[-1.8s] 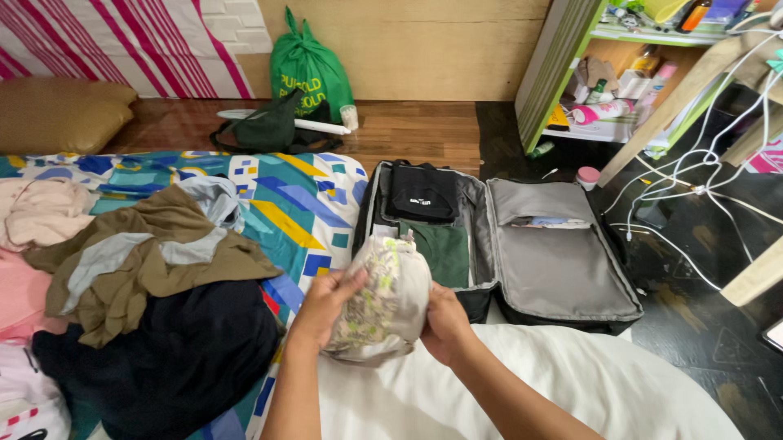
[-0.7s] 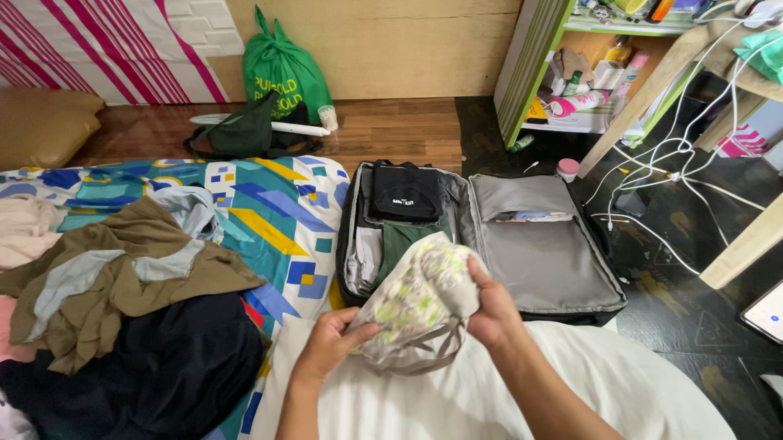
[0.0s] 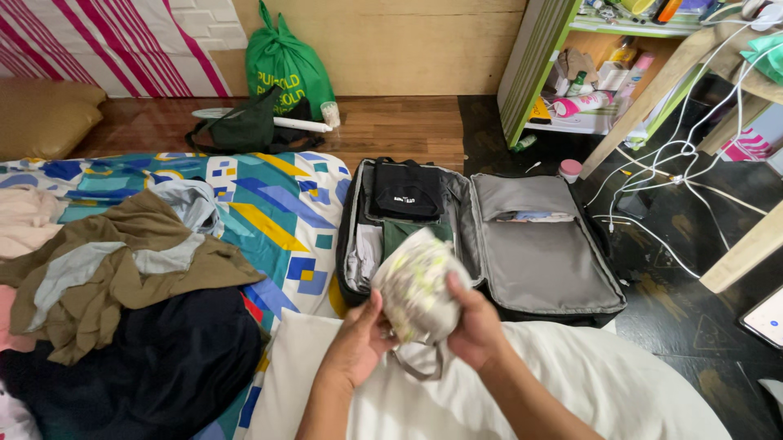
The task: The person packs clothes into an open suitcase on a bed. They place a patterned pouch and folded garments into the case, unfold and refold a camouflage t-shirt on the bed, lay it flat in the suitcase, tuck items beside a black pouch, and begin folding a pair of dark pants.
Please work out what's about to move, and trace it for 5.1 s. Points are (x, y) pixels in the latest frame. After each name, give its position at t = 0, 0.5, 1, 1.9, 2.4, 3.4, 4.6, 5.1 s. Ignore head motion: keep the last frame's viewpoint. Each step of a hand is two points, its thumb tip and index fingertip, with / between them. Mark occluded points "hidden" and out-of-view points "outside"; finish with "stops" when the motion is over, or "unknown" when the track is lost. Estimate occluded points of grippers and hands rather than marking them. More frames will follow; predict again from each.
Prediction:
cream floral-patterned bra: (418, 288) (359, 281) (416, 308) (392, 299) (442, 321) (446, 236) (460, 255) (459, 255)
left hand: (374, 297)/(399, 294) (359, 294)/(344, 271) (375, 316)/(380, 293) (372, 312)/(376, 296) (383, 312)/(412, 316) (453, 236)/(440, 229) (465, 269)/(456, 237) (469, 276)/(461, 238)
right hand: (452, 276)/(427, 271) (426, 309)/(421, 295) (446, 303)/(431, 300) (469, 304)/(446, 298) (471, 310)/(455, 302) (485, 293)/(478, 279) (484, 264)/(488, 269) (482, 276)/(484, 258)

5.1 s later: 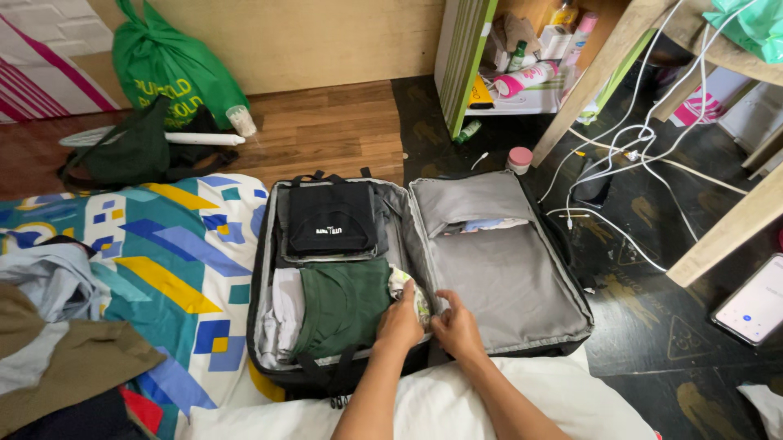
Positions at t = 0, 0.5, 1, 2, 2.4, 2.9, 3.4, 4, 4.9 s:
cream floral-patterned bra: (409, 293) (404, 285) (413, 303) (409, 317) stops
olive camouflage DKNY t-shirt: (55, 364) (55, 364) (55, 364) (55, 364) (55, 364) (55, 364) (55, 364) (55, 364) outside
left hand: (420, 322)/(407, 275) (423, 307)/(416, 282) (417, 329)/(408, 287) (346, 378)/(357, 362) (374, 410)/(381, 412) (290, 393)/(300, 378) (238, 393)/(175, 364) outside/(38, 424) outside
right hand: (437, 320)/(438, 294) (438, 322)/(445, 284) (433, 333)/(425, 327) (413, 377)/(411, 358) (414, 372)/(412, 363) (417, 371)/(414, 363) (320, 403)/(301, 361) outside outside/(142, 417)

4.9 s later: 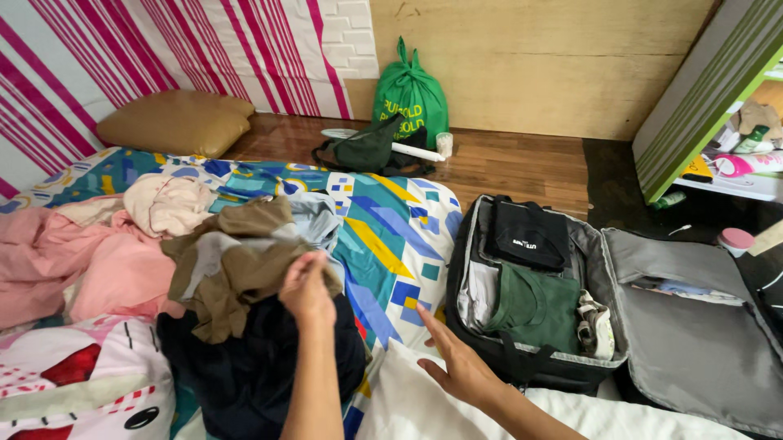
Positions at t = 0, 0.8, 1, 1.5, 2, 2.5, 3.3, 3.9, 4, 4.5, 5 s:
olive camouflage DKNY t-shirt: (245, 263) (405, 308) (414, 287) (492, 310) (514, 365) (482, 358) (483, 347) (495, 347) (496, 346) (495, 356) (513, 358)
left hand: (320, 256)/(311, 253) (378, 332)/(331, 308) (388, 296)/(381, 279) (432, 243)/(454, 236) (516, 386)/(504, 387) (394, 337)/(407, 339) (577, 405)/(553, 408) (457, 307)/(465, 303) (494, 303)/(498, 304) (582, 419)/(559, 360) (586, 436)/(586, 367)
right hand: (418, 365)/(419, 305) (485, 279)/(453, 276) (476, 319)/(468, 284) (570, 320)/(536, 339) (574, 396)/(561, 394) (687, 379)/(649, 365) (615, 403)/(599, 374) (653, 377)/(660, 366) (644, 379)/(638, 368) (556, 367)/(549, 361) (541, 357)/(534, 348)

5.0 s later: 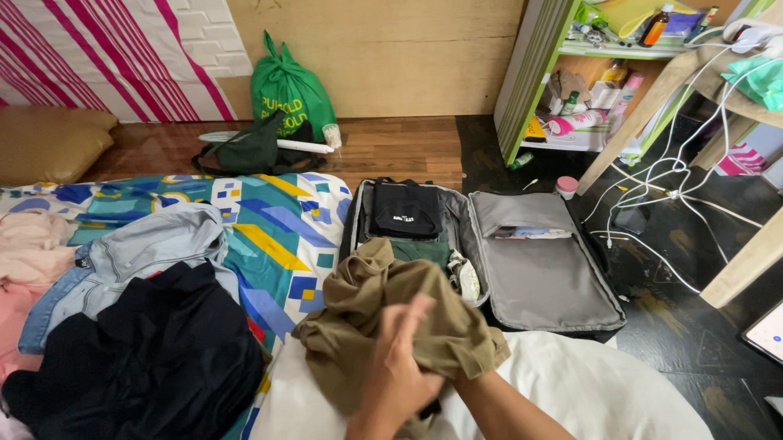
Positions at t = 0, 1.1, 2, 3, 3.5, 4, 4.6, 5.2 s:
olive camouflage DKNY t-shirt: (391, 320) (410, 323) (422, 347) (417, 345) (439, 285) (427, 304) (447, 290) (461, 279)
left hand: (429, 367)/(424, 311) (476, 379)/(447, 329) (461, 364)/(453, 305) (459, 341)/(448, 299) (324, 290)/(331, 275) (390, 248)/(413, 252) (375, 245)/(390, 235) (416, 217)/(429, 218)
right hand: (404, 313)/(398, 306) (437, 319)/(432, 305) (443, 314)/(441, 296) (460, 342)/(456, 307) (587, 216)/(584, 210) (460, 311)/(460, 274) (511, 223)/(500, 202) (489, 224)/(481, 218)

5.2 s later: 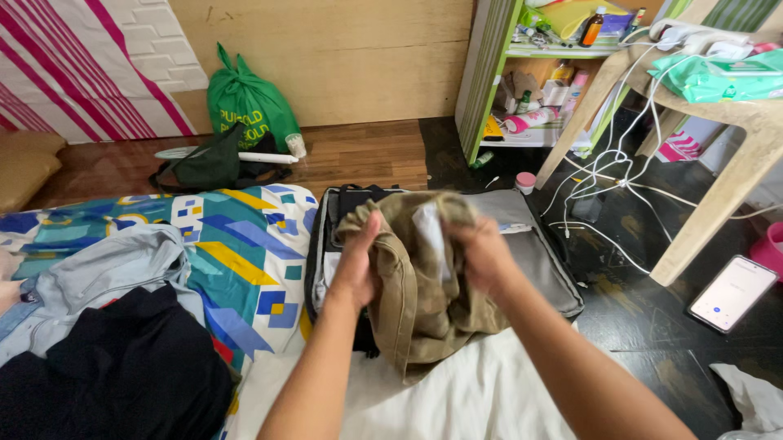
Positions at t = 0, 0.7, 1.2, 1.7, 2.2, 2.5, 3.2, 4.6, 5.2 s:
olive camouflage DKNY t-shirt: (422, 281) (438, 234) (398, 318) (394, 314) (401, 328) (402, 327) (395, 299) (392, 287) (393, 326)
left hand: (373, 223)/(389, 223) (295, 205)/(317, 208) (315, 313)/(304, 311) (291, 293)/(291, 295) (215, 314)/(222, 321) (290, 343)/(290, 339) (163, 306)/(177, 300) (165, 286)/(173, 280) (255, 404)/(251, 382)
right hand: (445, 225)/(437, 220) (557, 126)/(565, 100) (492, 271)/(487, 275) (443, 337)/(446, 320) (546, 280)/(533, 292) (529, 294)/(520, 305) (617, 240)/(603, 243) (587, 232)/(579, 215) (562, 308)/(552, 298)

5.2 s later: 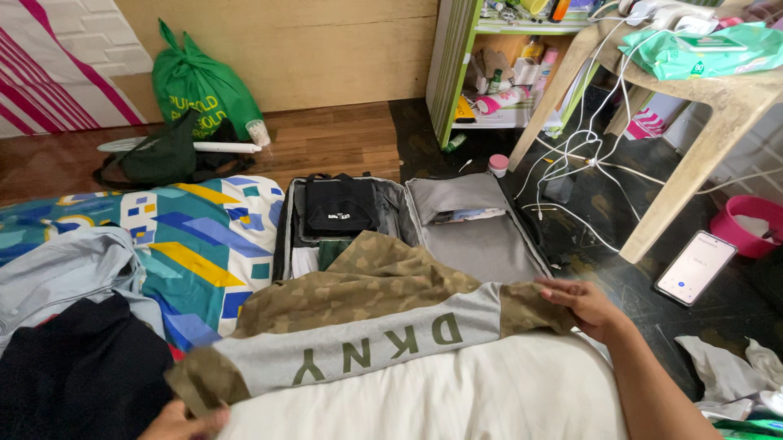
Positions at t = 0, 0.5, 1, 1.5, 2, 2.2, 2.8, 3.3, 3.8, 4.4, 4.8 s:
olive camouflage DKNY t-shirt: (373, 320) (362, 298) (382, 344) (384, 343) (384, 345) (384, 345) (383, 343) (383, 341) (358, 274) (366, 279) (358, 229)
left hand: (232, 408)/(227, 385) (116, 310)/(125, 308) (197, 403)/(202, 397) (227, 400)/(227, 401) (223, 398)/(235, 372) (223, 390)/(223, 373) (198, 375)/(208, 372) (195, 371)/(203, 365) (65, 267)/(74, 259) (88, 272)/(92, 267) (60, 192)/(53, 202)
right hand: (543, 295)/(533, 284) (568, 223)/(556, 214) (565, 294)/(564, 303) (548, 294)/(540, 282) (539, 300)/(535, 298) (550, 300)/(541, 299) (552, 288)/(543, 285) (550, 280)/(540, 282) (597, 175)/(589, 175) (611, 186)/(604, 186) (620, 140)/(610, 143)

